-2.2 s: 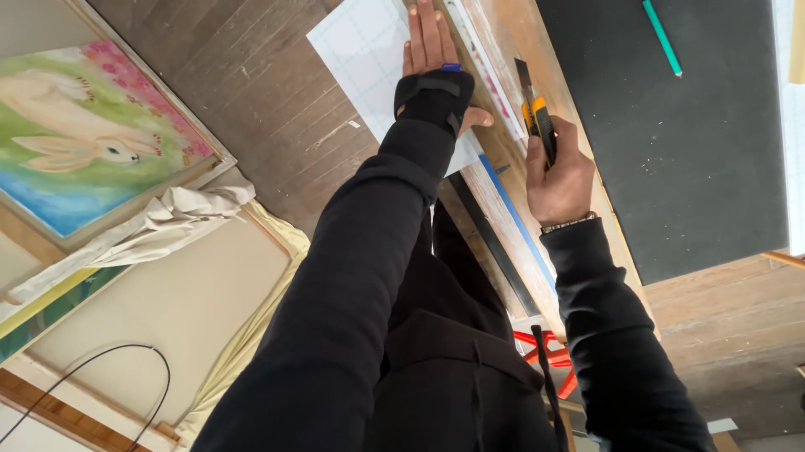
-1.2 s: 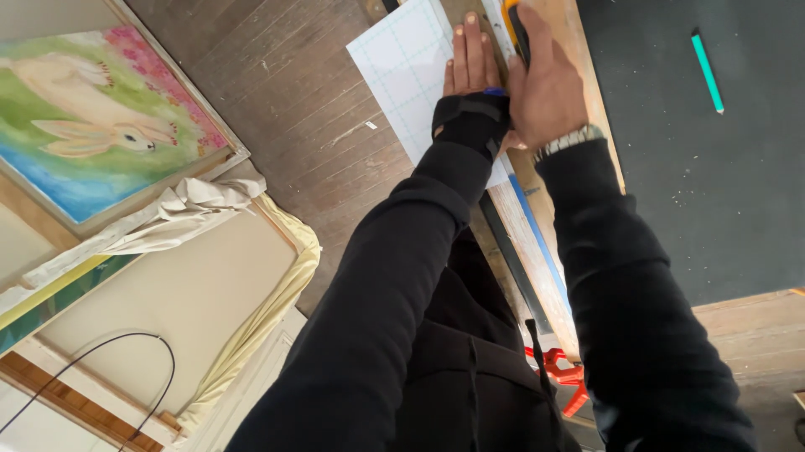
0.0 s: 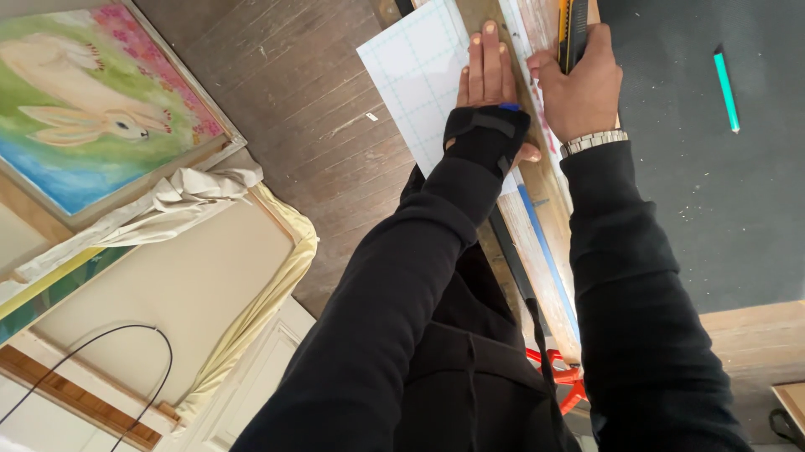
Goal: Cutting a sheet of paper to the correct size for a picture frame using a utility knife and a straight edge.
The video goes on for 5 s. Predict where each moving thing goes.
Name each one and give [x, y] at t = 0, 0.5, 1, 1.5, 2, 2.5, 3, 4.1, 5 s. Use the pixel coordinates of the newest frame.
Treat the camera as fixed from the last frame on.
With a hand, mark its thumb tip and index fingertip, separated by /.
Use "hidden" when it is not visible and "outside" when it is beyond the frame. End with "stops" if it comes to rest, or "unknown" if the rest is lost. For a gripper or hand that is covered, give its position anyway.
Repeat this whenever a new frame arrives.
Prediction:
orange and black utility knife: [572, 28] [560, 2] outside [513, 7] [509, 10] [522, 31] [526, 53] [530, 73] [543, 99]
left hand: [542, 161]/[496, 41] [545, 161]/[496, 43] [544, 160]/[495, 43] [542, 163]/[498, 42] [545, 163]/[499, 43] [543, 157]/[495, 37] [538, 154]/[491, 37] [534, 145]/[488, 33] [536, 152]/[492, 35]
right hand: [546, 51]/[572, 43] [535, 19]/outside outside [513, 30]/outside [511, 37]/outside [520, 62]/[528, 13] [523, 83]/[531, 34] [530, 100]/[535, 53] [538, 128]/[546, 85]

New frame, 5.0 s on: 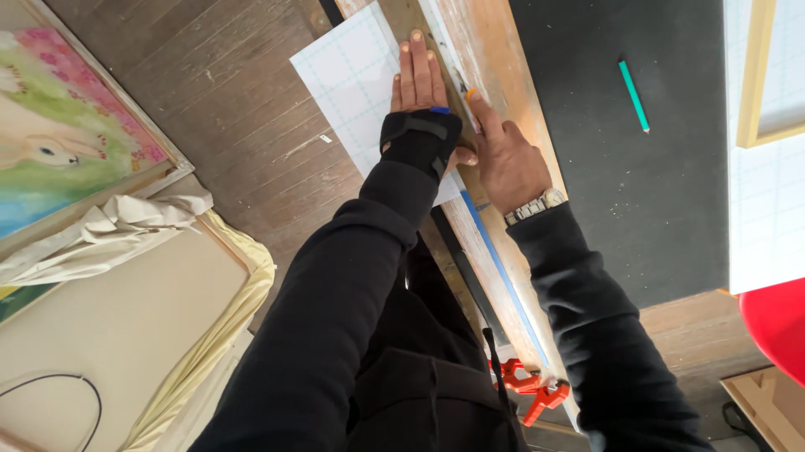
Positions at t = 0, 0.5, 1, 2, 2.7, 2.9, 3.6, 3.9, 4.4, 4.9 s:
orange and black utility knife: [475, 110] [479, 122] [490, 148] [512, 195] [519, 208] [529, 227] [482, 76] [434, 23] [430, 16] [445, 46]
right hand: [475, 139]/[477, 97] [482, 150]/[480, 108] [491, 177]/[490, 135] [515, 218]/[511, 183] [518, 229]/[519, 195] [530, 245]/[532, 215] [484, 102]/[491, 51] [442, 50]/outside [433, 45]/outside [447, 75]/[447, 24]

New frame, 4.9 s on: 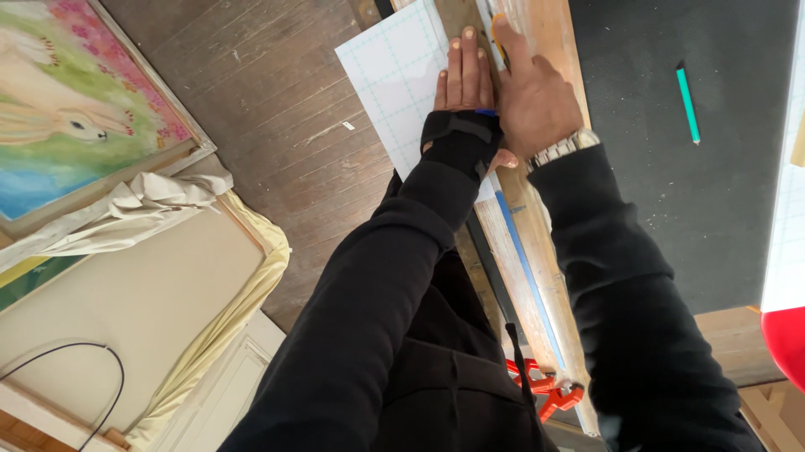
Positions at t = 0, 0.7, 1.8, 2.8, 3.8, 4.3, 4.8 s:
orange and black utility knife: [499, 44] [518, 101] [538, 165] [565, 256] outside [496, 42] [549, 190]
left hand: [518, 169]/[475, 48] [517, 166]/[470, 46] [514, 156]/[467, 39] [515, 156]/[469, 36] [514, 155]/[464, 34] [517, 156]/[468, 37] [514, 148]/[469, 30]
right hand: [498, 74]/[505, 22] [515, 132]/[519, 85] [537, 195]/[537, 149] [562, 274]/[569, 237] [483, 31]/outside [494, 67]/[500, 14] [547, 220]/[551, 174]

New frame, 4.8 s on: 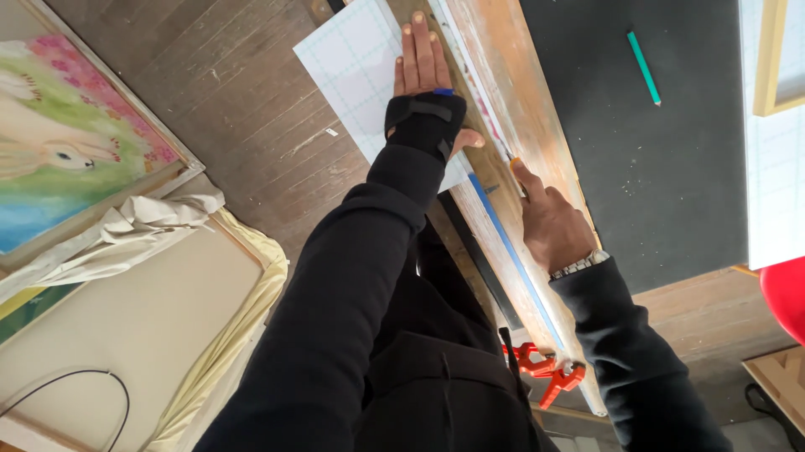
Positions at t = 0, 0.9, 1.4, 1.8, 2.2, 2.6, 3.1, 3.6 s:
orange and black utility knife: [518, 177] [511, 147] [447, 17] outside [449, 32] [534, 212] [627, 175] [627, 190]
right hand: [523, 208]/[521, 163] [508, 172]/[514, 123] [450, 49]/outside [438, 31]/[444, 31] [458, 64]/[456, 17] [525, 240]/[535, 192] [605, 200]/[647, 176] [517, 153]/[530, 148]

